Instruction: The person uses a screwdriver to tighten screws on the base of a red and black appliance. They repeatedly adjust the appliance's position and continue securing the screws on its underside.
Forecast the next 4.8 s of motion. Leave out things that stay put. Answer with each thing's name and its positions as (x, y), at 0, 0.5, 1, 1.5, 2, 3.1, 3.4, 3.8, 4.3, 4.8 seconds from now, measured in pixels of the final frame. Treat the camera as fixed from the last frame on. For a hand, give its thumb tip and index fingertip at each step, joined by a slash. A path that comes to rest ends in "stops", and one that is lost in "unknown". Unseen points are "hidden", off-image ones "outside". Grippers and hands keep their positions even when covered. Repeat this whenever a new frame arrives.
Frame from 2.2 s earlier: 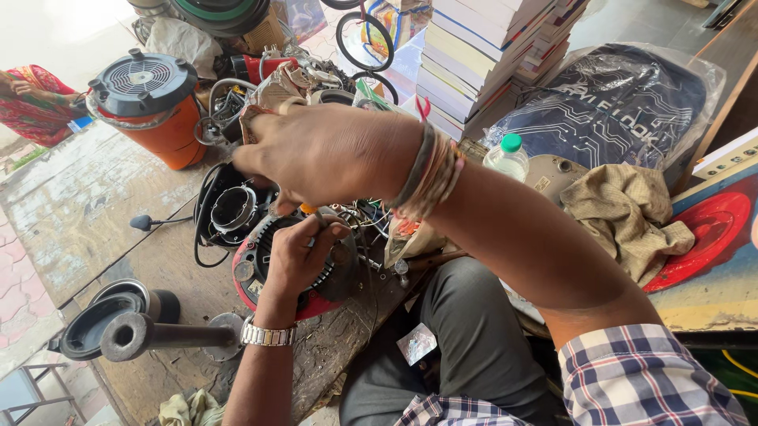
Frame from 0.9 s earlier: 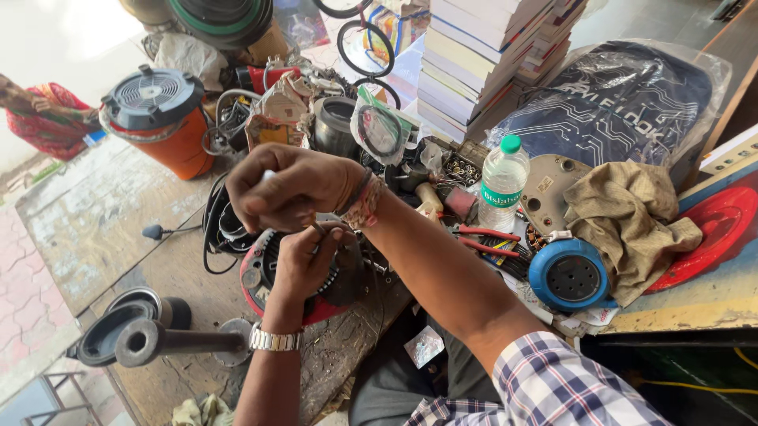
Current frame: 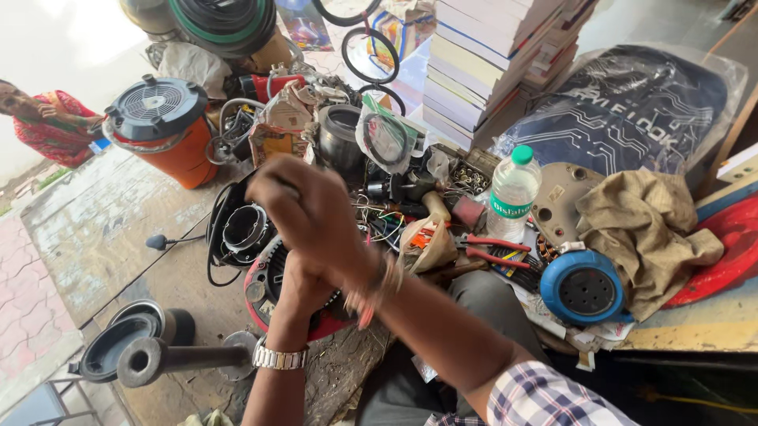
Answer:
orange-handled screwdriver: hidden hidden (299, 200) (287, 224) (282, 201) (299, 207) (342, 205) (310, 251) (284, 276) (286, 254)
red and black appliance base: (296, 284) (296, 282) (294, 285) (303, 285) (298, 278) (292, 274) (298, 271) (297, 267) (301, 270) (300, 273)
left hand: (340, 255)/(337, 243) (342, 258)/(341, 251) (343, 256)/(340, 251) (344, 244)/(333, 242) (350, 243)/(335, 241) (326, 266)/(306, 233) (297, 332)/(286, 292) (321, 324)/(300, 294) (328, 330)/(310, 293) (327, 329)/(310, 294)
right hand: (250, 179)/(247, 199) (266, 191)/(261, 209) (267, 187)/(266, 201) (257, 201)/(241, 197) (242, 222)/(266, 185) (299, 220)/(265, 170) (336, 217)/(330, 157) (306, 274)/(290, 211) (277, 300)/(253, 252) (279, 278)/(254, 232)

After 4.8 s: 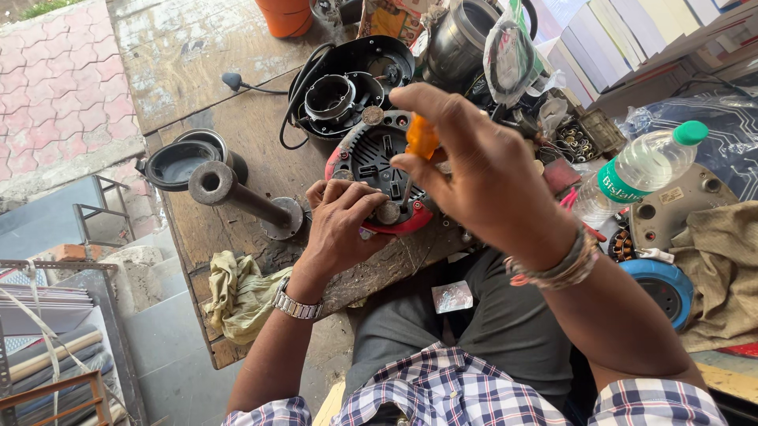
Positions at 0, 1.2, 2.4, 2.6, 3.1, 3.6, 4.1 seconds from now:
orange-handled screwdriver: (420, 142) hidden (386, 143) (389, 156) (398, 164) (407, 174) hidden
red and black appliance base: (381, 173) (393, 171) (389, 167) (394, 170) (397, 165) (370, 172) (362, 169)
left hand: (388, 237)/(386, 198) (398, 238)/(393, 223) (405, 211)/(390, 178) (408, 224)/(396, 182) (397, 210)/(382, 181) (404, 222)/(399, 202) (403, 220)/(403, 193)
right hand: (395, 166)/(405, 101) (382, 168)/(353, 152) (342, 141)/(320, 153) (348, 150)/(320, 154) (353, 152)/(342, 153) (390, 145)/(374, 141) (379, 132)/(358, 133)

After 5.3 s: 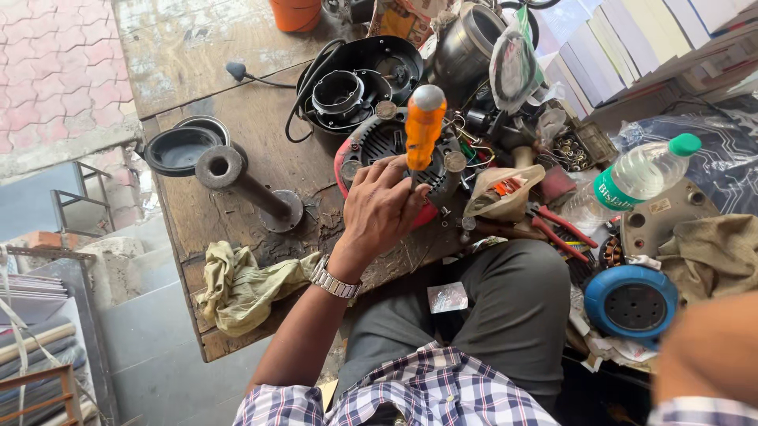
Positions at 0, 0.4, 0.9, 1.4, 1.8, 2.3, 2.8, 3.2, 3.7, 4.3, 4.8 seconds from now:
orange-handled screwdriver: (422, 140) (414, 140) (410, 141) (408, 128) (415, 148) (423, 127) (430, 142) (435, 156) (431, 140) (442, 143) (440, 156)
red and black appliance base: (397, 168) (399, 169) (397, 168) (395, 161) (403, 178) (388, 178) (381, 182) (397, 172) stops
left hand: (427, 188)/(416, 184) (427, 190)/(420, 181) (423, 191)/(412, 185) (423, 179)/(414, 174) (428, 201)/(418, 196) (422, 219)/(413, 198) (420, 208)/(411, 201) (406, 194)/(408, 182) (409, 179)/(413, 171) (430, 191)/(414, 190) (428, 196)/(422, 188)
right hand: (515, 183)/(524, 149) (536, 218)/(544, 179) (573, 235)/(582, 196) (555, 245)/(564, 205) (518, 218)/(525, 173) (399, 120)/(374, 145) (401, 93)/(370, 135) (420, 118)/(397, 113) (414, 92)/(409, 84) (434, 77)/(415, 139) (401, 116)/(380, 136)

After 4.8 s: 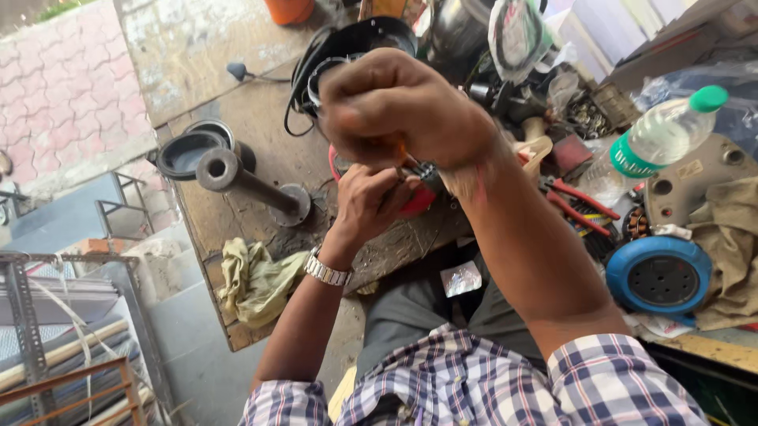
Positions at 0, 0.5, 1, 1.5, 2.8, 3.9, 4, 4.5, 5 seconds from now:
orange-handled screwdriver: (394, 146) (387, 134) (386, 143) (398, 129) (389, 134) (412, 142) (421, 142) (569, 129) (458, 176)
red and black appliance base: (385, 163) (383, 166) (381, 161) (380, 159) (381, 168) (383, 161) (385, 164) (389, 153) (384, 147)
left hand: (417, 183)/(410, 175) (414, 181)/(399, 183) (414, 183)/(405, 179) (415, 183)/(401, 181) (402, 221)/(403, 166) (394, 214)/(398, 164) (392, 210)/(396, 164) (385, 204)/(384, 177) (356, 202)/(361, 170)
right hand: (348, 109)/(331, 132) (366, 101)/(361, 132) (364, 104)/(356, 141) (384, 87)/(366, 100) (348, 135)/(353, 133) (392, 96)/(375, 89) (391, 101)/(385, 86) (532, 141)/(596, 61) (436, 198)/(434, 153)

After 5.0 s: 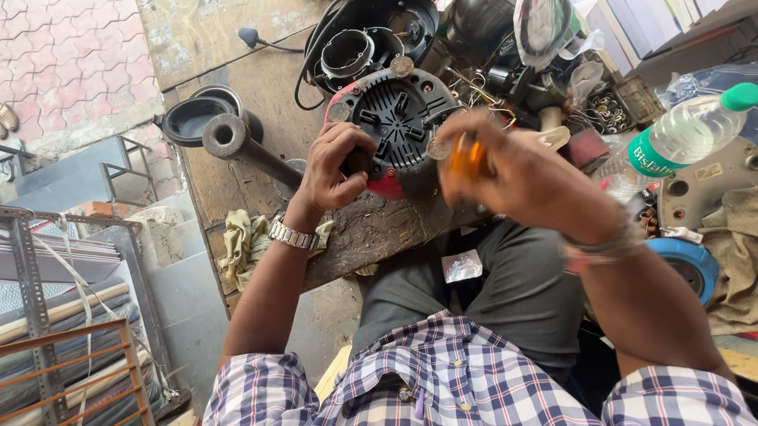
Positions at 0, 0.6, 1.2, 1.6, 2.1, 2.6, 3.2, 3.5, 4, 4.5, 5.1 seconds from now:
orange-handled screwdriver: (467, 160) (489, 152) (479, 177) (475, 181) (470, 181) (473, 183) (480, 178) (479, 174) (482, 174) (491, 169) (532, 164)
red and black appliance base: (392, 128) (395, 126) (385, 133) (385, 137) (384, 148) (383, 155) (415, 112) (411, 110) (409, 106) (409, 104) (400, 140)
left hand: (360, 183)/(367, 150) (368, 181)/(372, 149) (364, 184)/(364, 148) (380, 199)/(372, 153) (428, 206)/(393, 173) (347, 188)/(313, 148) (401, 152)/(391, 102) (396, 138)/(376, 97) (386, 129)/(362, 81) (383, 126)/(359, 81) (400, 207)/(361, 174)
right hand: (442, 182)/(444, 134) (472, 163)/(487, 128) (460, 186)/(490, 149) (459, 190)/(492, 150) (456, 193)/(485, 153) (456, 192)/(484, 154) (462, 188)/(496, 146) (464, 185)/(499, 144) (466, 183)/(502, 143) (472, 178)/(514, 137) (511, 168)/(585, 136)

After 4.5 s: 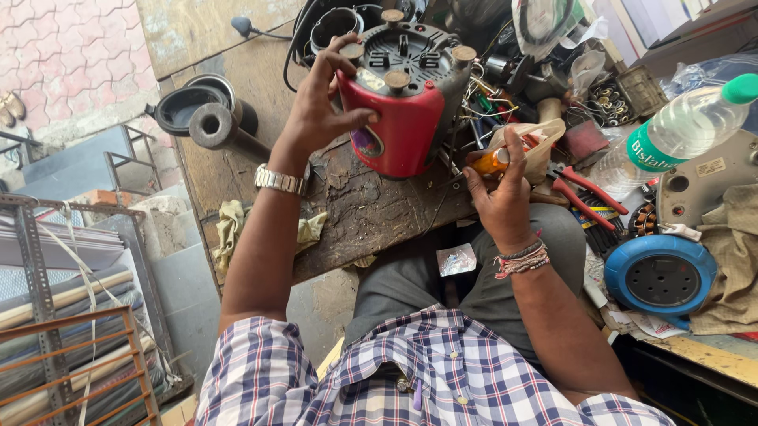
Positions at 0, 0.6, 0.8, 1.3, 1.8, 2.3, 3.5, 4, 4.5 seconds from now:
orange-handled screwdriver: (486, 162) (527, 158) (566, 155) (660, 102) (460, 87) (424, 87) (411, 102) (530, 95) (639, 89)
red and black appliance base: (403, 95) (392, 132) (392, 132) (400, 121) (385, 117) (386, 117) (379, 121) (375, 123) (386, 115)
left hand: (376, 117)/(351, 70) (392, 200)/(351, 167) (395, 198)/(356, 166) (429, 178)/(411, 139) (406, 195)/(415, 138) (405, 195)/(417, 146) (419, 187)/(404, 157) (422, 186)/(411, 154) (424, 178)/(405, 151)
right hand: (467, 171)/(509, 130) (506, 161)/(582, 129) (540, 155)/(637, 128) (622, 99)/(739, 87) (434, 109)/(491, 16) (390, 116)/(402, 22) (422, 1)/(398, 35) (314, 119)/(317, 135) (655, 110)/(680, 89)

